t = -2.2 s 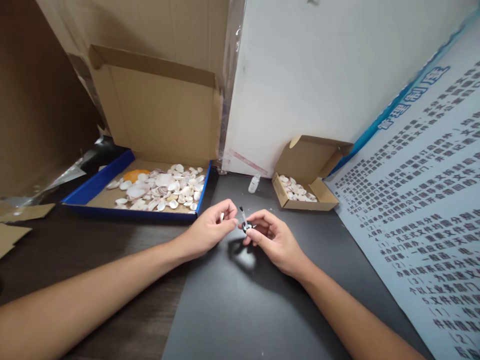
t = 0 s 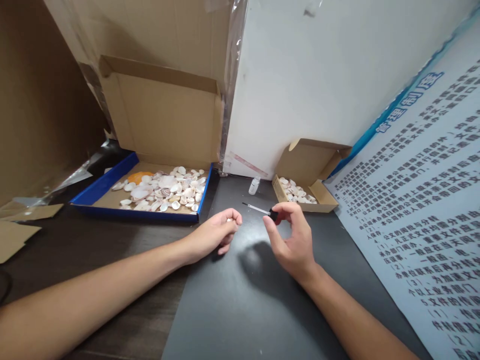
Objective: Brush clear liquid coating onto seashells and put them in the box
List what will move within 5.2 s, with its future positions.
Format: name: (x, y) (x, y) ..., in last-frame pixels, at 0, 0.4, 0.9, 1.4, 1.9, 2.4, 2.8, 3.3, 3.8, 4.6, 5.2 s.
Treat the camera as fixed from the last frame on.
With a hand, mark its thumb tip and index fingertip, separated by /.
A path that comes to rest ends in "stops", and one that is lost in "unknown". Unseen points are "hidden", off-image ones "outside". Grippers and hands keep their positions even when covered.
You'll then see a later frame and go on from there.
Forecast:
black-capped applicator brush: (261, 210) (261, 213) (260, 220) (261, 219) (258, 223) stops
left hand: (241, 224)/(237, 223) (246, 218)/(238, 223) (250, 228)/(239, 228) (249, 221)/(240, 226) (246, 222)/(238, 226) (242, 220)/(239, 225) (245, 220)/(239, 222) (245, 221)/(238, 223) (244, 221)/(238, 223) (242, 222)/(238, 224) (241, 218)/(235, 221)
right hand: (268, 218)/(271, 213) (270, 213)/(267, 213) (264, 224)/(264, 225) (264, 224)/(264, 228) (262, 226)/(262, 229) (260, 225)/(261, 227) stops

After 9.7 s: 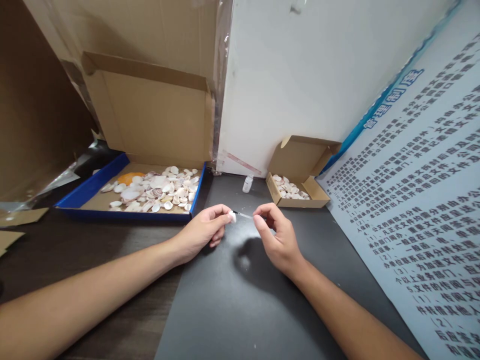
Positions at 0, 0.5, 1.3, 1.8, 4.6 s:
small white seashell: (232, 217) (230, 216) (237, 224) (251, 229) (247, 226)
left hand: (237, 216)/(231, 221) (233, 216)/(229, 221) (241, 225)/(237, 227) (252, 231)/(250, 229) (252, 231)/(245, 228)
right hand: (254, 219)/(254, 220) (257, 217)/(255, 221) (252, 216)/(252, 220) (251, 217)/(249, 212) unknown

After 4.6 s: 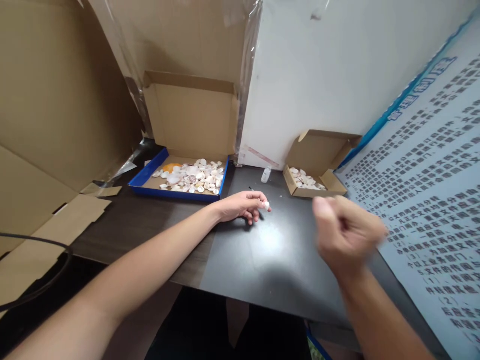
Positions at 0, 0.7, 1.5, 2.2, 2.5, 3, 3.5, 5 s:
small white seashell: (266, 205) (262, 200) (254, 186) (253, 187) (252, 188) (252, 189) (253, 188) (256, 191)
left hand: (270, 208)/(265, 208) (265, 199)/(261, 200) (255, 185)/(251, 188) (254, 190)/(251, 188) (254, 190)/(251, 189) (254, 191)/(251, 190) (257, 190)/(252, 190) (258, 190)/(254, 195)

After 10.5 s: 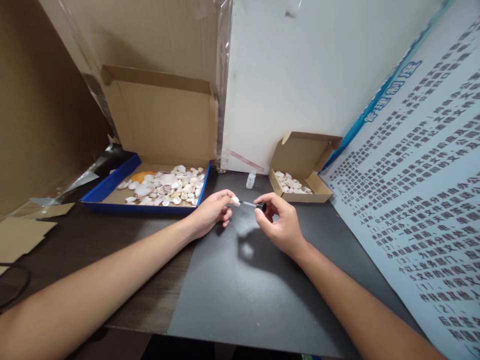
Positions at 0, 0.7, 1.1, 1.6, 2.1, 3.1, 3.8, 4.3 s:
black-capped applicator brush: (253, 205) (257, 204) (254, 204) (255, 203) (254, 208) (254, 209) (253, 206) (252, 215)
right hand: (257, 212)/(256, 207) (258, 211)/(254, 205) (258, 210)/(255, 204) (258, 209)/(255, 204) (257, 212)/(254, 209) (257, 214)/(256, 213) (257, 210)/(257, 212) (254, 216)/(256, 220)

